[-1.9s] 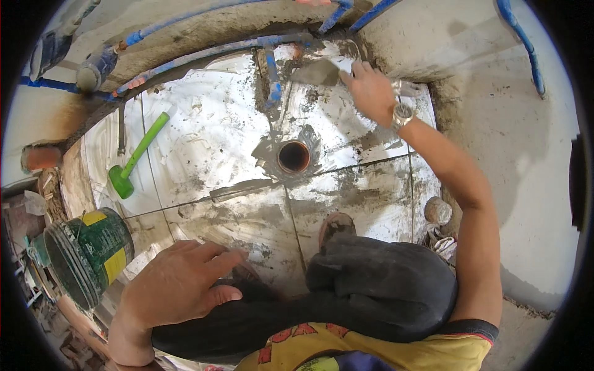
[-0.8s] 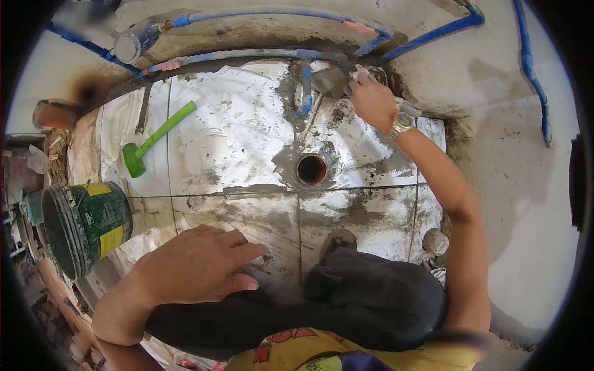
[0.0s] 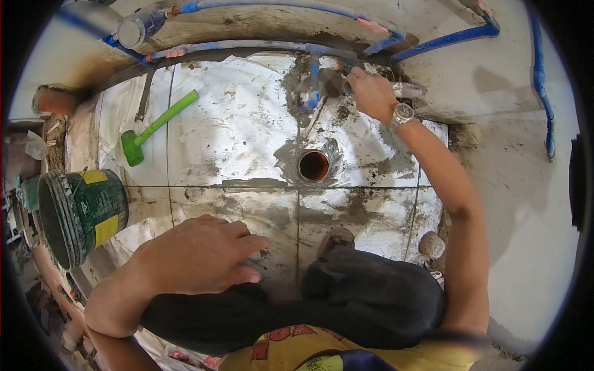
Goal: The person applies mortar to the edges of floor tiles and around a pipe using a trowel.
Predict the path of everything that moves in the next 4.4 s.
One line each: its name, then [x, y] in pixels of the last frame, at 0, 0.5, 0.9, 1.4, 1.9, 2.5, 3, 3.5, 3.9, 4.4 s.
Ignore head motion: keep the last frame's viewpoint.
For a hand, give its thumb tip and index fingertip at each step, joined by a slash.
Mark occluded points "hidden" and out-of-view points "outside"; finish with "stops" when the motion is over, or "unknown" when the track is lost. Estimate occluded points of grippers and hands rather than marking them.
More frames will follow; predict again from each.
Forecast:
pointed metal trowel: [337, 83] [341, 89] [350, 97] [347, 111] [363, 83] [334, 130] [349, 122] [335, 138] [329, 137] [343, 114]
left hand: [257, 284]/[260, 247] [262, 293]/[266, 255] [256, 292]/[259, 254] [257, 290]/[262, 248] [266, 282]/[267, 244] [262, 295]/[266, 258] [265, 293]/[267, 254] [264, 288]/[268, 250] [264, 285]/[266, 248] [268, 279]/[268, 241]
right hand: [359, 97]/[355, 86] [361, 107]/[361, 94] [372, 111]/[368, 104] [370, 119]/[366, 114] [379, 101]/[376, 95] [355, 133]/[364, 128] [364, 130]/[370, 125] [356, 139]/[364, 137] [353, 134]/[359, 131] [364, 111]/[367, 102]

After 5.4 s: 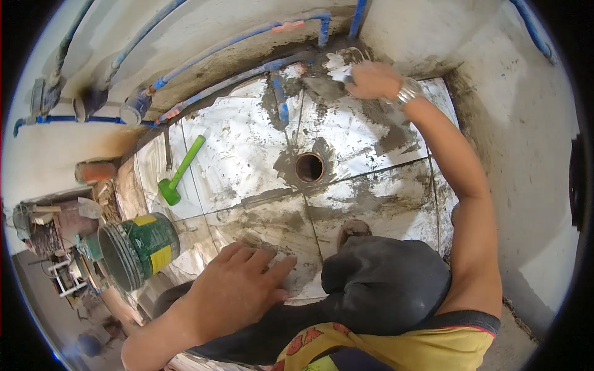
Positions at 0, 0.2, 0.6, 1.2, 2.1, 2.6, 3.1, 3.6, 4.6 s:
pointed metal trowel: [334, 89] [357, 91] [269, 152] [253, 141] [268, 135] [265, 147] [269, 149] [268, 147] [278, 133]
left hand: [278, 291]/[283, 260] [274, 280]/[289, 252] [346, 237]/[372, 202] [317, 281]/[344, 235] [318, 287]/[346, 240] [315, 296]/[345, 256] [311, 299]/[351, 260] [317, 306]/[351, 269] [324, 313]/[358, 276]
right hand: [353, 90]/[365, 88] [377, 98]/[387, 91] [273, 174]/[282, 176] [247, 156]/[250, 161] [257, 149]/[259, 156] [256, 161]/[257, 166] [259, 164]/[256, 166] [262, 161]/[268, 172] [268, 145]/[270, 154]

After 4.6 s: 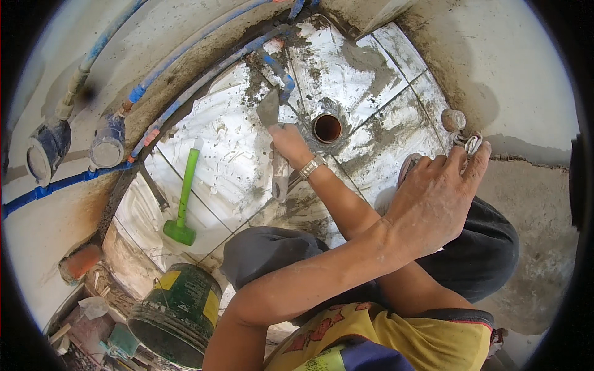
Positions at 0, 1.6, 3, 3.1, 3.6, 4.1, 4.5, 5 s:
pointed metal trowel: [269, 114] [276, 137] [259, 112] [264, 115] [255, 110] [236, 96] [259, 108] [251, 93]
left hand: [461, 192]/[473, 143] [460, 195]/[473, 146] [460, 196]/[470, 146] [461, 196]/[471, 147] [458, 194]/[467, 142] [461, 193]/[468, 142] [466, 177]/[470, 123] [461, 170]/[465, 115]
right hand: [266, 129]/[269, 139] [274, 152]/[283, 156] [256, 127]/[256, 135] [259, 127]/[258, 134] [253, 124]/[249, 131] [239, 107]/[238, 117] [270, 140]/[277, 131] [259, 121]/[261, 104]

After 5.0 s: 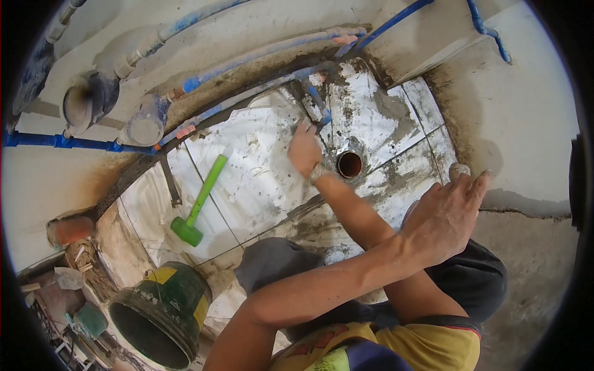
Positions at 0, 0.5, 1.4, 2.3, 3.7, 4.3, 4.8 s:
pointed metal trowel: [297, 116] [301, 121] [337, 109] [337, 108] [338, 93] [336, 91] [332, 96]
left hand: [471, 216]/[482, 172] [475, 221]/[485, 176] [361, 232]/[364, 204] [358, 271]/[353, 241] [364, 278]/[357, 243] [368, 277]/[358, 242] [370, 274]/[360, 239]
right hand: [298, 143]/[303, 129] [305, 151]/[311, 137] [350, 112]/[353, 102] [351, 107]/[347, 96] [355, 97]/[354, 87] [352, 95]/[348, 84] [341, 94]/[346, 85]

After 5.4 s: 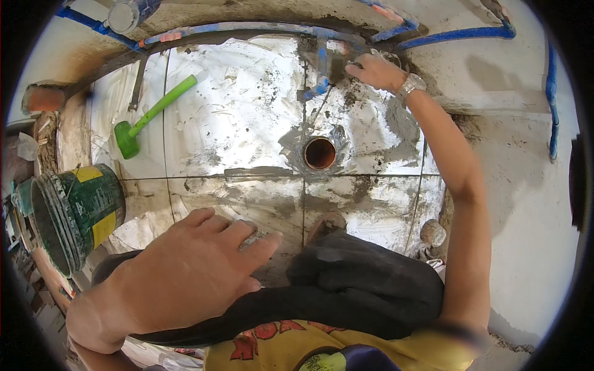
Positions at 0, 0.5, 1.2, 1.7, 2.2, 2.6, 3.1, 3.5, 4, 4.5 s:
pointed metal trowel: [340, 69] [339, 61] [351, 81] [345, 69] [337, 59] [350, 87] [355, 77] [336, 69] [350, 77] [348, 69]
left hand: [255, 294]/[268, 243] [260, 292]/[275, 243] [247, 294]/[263, 243] [253, 296]/[269, 246] [256, 297]/[271, 247] [249, 300]/[262, 251] [249, 306]/[263, 257] [256, 299]/[271, 252] [253, 307]/[269, 260] [255, 307]/[270, 259]
right hand: [350, 69]/[362, 70] [349, 62]/[365, 69] [366, 86]/[373, 77] [357, 77]/[371, 72] [347, 57]/[364, 68] [363, 87]/[370, 78] [368, 80]/[378, 76] [348, 71]/[364, 76] [365, 84]/[368, 73] [365, 78]/[368, 66]

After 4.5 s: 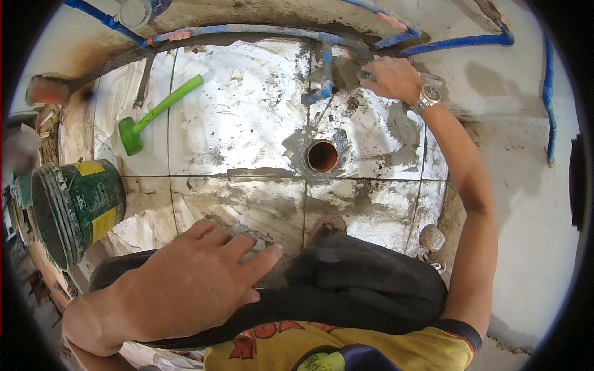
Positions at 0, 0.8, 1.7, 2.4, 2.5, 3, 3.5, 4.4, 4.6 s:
pointed metal trowel: [349, 74] [351, 74] [350, 82] [349, 72] [347, 79] [346, 64] [369, 79] [368, 87] [357, 120]
left hand: [255, 303]/[271, 255] [258, 301]/[273, 254] [253, 296]/[269, 247] [254, 287]/[271, 243] [257, 290]/[273, 244] [258, 297]/[275, 247] [255, 298]/[275, 247] [216, 294]/[228, 245] [229, 312]/[243, 265]
right hand: [365, 83]/[368, 71] [366, 86]/[365, 72] [368, 90]/[370, 78] [365, 82]/[368, 71] [366, 85]/[367, 73] [359, 77]/[364, 65] [380, 103]/[385, 94] [385, 112]/[391, 104] [379, 137]/[382, 129]

